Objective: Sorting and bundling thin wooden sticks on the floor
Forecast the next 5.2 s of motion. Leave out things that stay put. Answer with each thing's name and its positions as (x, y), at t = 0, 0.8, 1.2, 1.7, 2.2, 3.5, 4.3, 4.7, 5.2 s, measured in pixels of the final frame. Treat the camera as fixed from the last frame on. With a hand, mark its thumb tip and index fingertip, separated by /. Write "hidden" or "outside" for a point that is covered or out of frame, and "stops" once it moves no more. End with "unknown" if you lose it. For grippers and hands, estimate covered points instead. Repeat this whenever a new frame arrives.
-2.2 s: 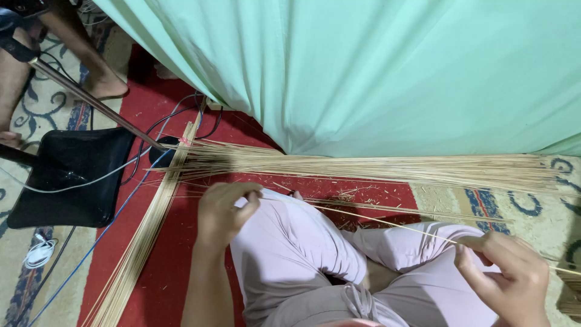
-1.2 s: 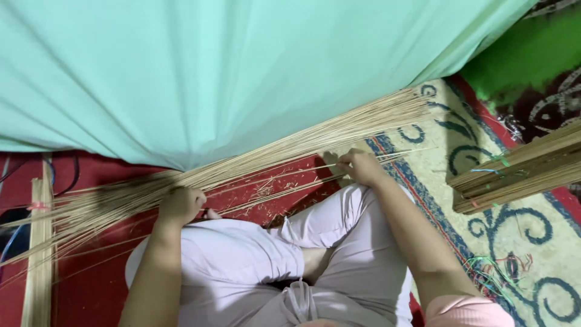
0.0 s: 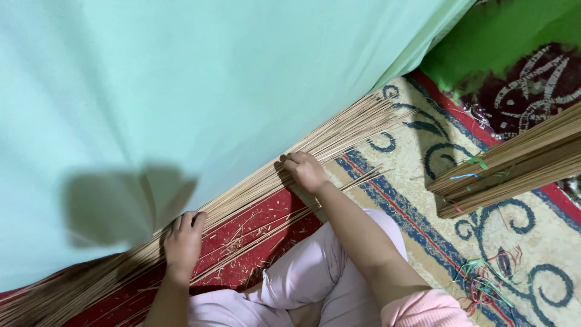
thin wooden stick: (231, 205) (232, 251) (169, 318) outside outside outside outside outside outside
left hand: (192, 225)/(201, 213) (186, 286)/(178, 274) outside outside outside outside outside outside outside
right hand: (289, 167)/(285, 165) (341, 196)/(339, 190) (362, 237)/(363, 232) (304, 301)/(299, 308) (341, 286)/(337, 283) (357, 305)/(350, 309) outside outside outside

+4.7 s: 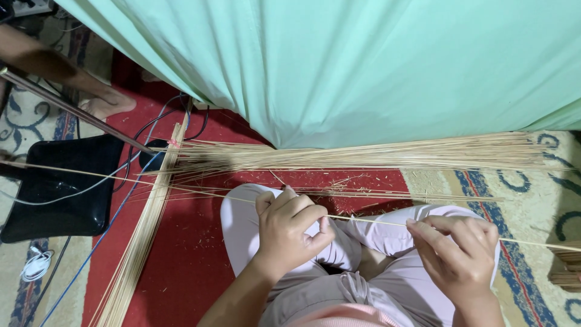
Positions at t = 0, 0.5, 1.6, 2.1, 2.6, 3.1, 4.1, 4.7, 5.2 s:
left hand: (321, 215)/(323, 217) (322, 213)/(317, 217) (307, 213)/(308, 218) (304, 214)/(311, 217) (302, 215)/(306, 213) (303, 214)/(302, 213) (291, 214)/(300, 213) (289, 200)/(295, 200) (242, 178)/(252, 173)
right hand: (413, 229)/(412, 223) (414, 231)/(414, 226) (431, 229)/(430, 227) (432, 232)/(433, 228) (436, 234)/(437, 228) (438, 232)/(438, 227) (437, 233)/(438, 227) (440, 227)/(440, 223) (449, 228)/(449, 219)

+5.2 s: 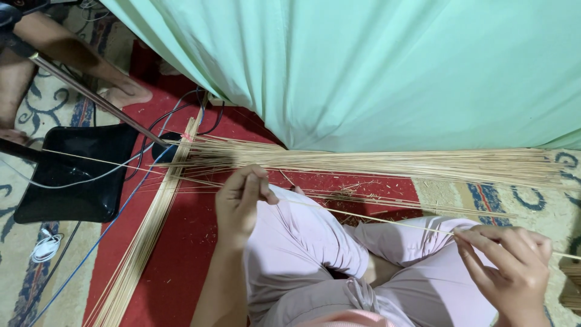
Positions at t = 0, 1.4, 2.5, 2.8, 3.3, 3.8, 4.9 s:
thin wooden stick: hidden hidden (344, 162) (361, 156) (276, 114) (261, 191) (302, 219)
left hand: (256, 177)/(266, 172) (318, 176)/(316, 175) (335, 165)/(334, 161) (335, 159)/(328, 159) (277, 118)/(290, 126) (251, 162)/(185, 177) (367, 219)/(365, 216)
right hand: (461, 241)/(463, 232) (403, 192)/(402, 187) (405, 169)/(404, 164) (437, 170)/(434, 168) (406, 196)/(410, 167) (403, 214)/(401, 203) (406, 226)/(404, 212)

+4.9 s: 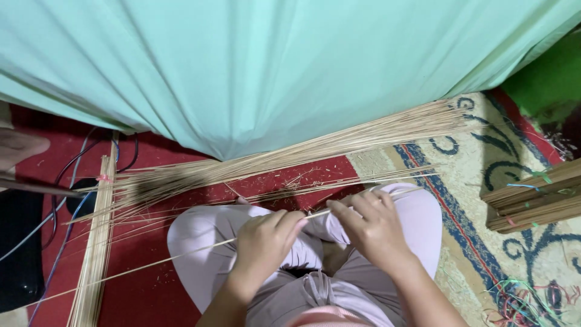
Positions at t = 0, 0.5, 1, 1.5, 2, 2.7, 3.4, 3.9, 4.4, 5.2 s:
thin wooden stick: (234, 240) (237, 226) (240, 241) (229, 244) (217, 247) (235, 225) (205, 239) (254, 214) (280, 197) (321, 178)
left hand: (300, 217)/(298, 214) (277, 220)/(273, 218) (313, 227)/(306, 221) (308, 224)/(306, 222) (305, 225)/(305, 221) (284, 214)/(281, 216) (285, 220)/(280, 215) (248, 213)/(238, 213) (186, 218)/(182, 211) (213, 193)/(211, 192)
right hand: (337, 212)/(332, 200) (367, 209)/(361, 197) (348, 221)/(339, 213) (340, 229)/(338, 225) (327, 229)/(324, 220) (357, 207)/(357, 196) (355, 210)/(351, 200) (399, 195)/(397, 194) (519, 179)/(505, 180) (392, 175)/(387, 168)

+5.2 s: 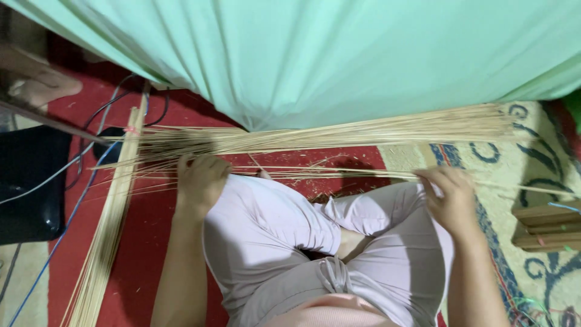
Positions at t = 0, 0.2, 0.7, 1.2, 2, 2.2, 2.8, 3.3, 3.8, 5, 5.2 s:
thin wooden stick: (345, 171) (322, 163) (298, 181) (292, 176) hidden hidden hidden hidden hidden hidden hidden
thin wooden stick: hidden hidden hidden hidden hidden (304, 148) (340, 131) (225, 123) (211, 202) (211, 210) (210, 212)
left hand: (230, 169)/(227, 168) (289, 167)/(289, 168) (283, 180)/(277, 174) (286, 173)/(280, 164) (288, 159)/(284, 158) (292, 159)/(286, 156) (289, 139)/(282, 139) (225, 125)/(243, 127) (232, 203)/(240, 212) (334, 204)/(329, 202) (347, 214)/(331, 205)
right hand: (420, 179)/(417, 171) (351, 162)/(345, 159) (350, 179)/(351, 172) (357, 176)/(356, 170) (347, 158)/(347, 150) (347, 148)/(349, 147) (386, 129)/(383, 128) (383, 159)/(407, 127) (369, 188)/(365, 181) (366, 205)/(366, 200) (371, 204)/(371, 200)

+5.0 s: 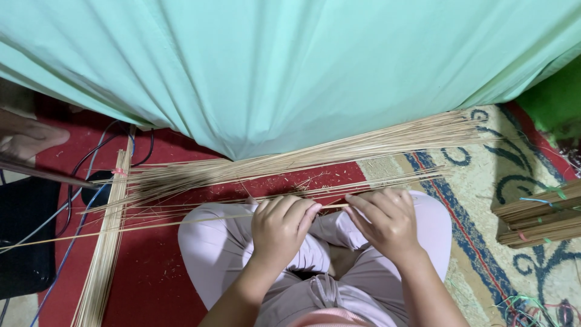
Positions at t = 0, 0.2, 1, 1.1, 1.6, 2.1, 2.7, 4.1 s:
thin wooden stick: (200, 221) (198, 223) (186, 231) (187, 232) (187, 228) (184, 221) (184, 220) (187, 217)
left hand: (318, 206)/(314, 205) (330, 213)/(314, 207) (327, 216)/(312, 212) (322, 216)/(310, 212) (341, 218)/(328, 217) (327, 220)/(319, 225) (315, 220)/(313, 224) (305, 214)/(299, 221)
right hand: (350, 205)/(349, 200) (354, 204)/(353, 200) (369, 218)/(364, 203) (373, 216)/(369, 204) (361, 225)/(358, 216) (358, 227)/(356, 220) (363, 224)/(361, 218) (373, 222)/(373, 214)

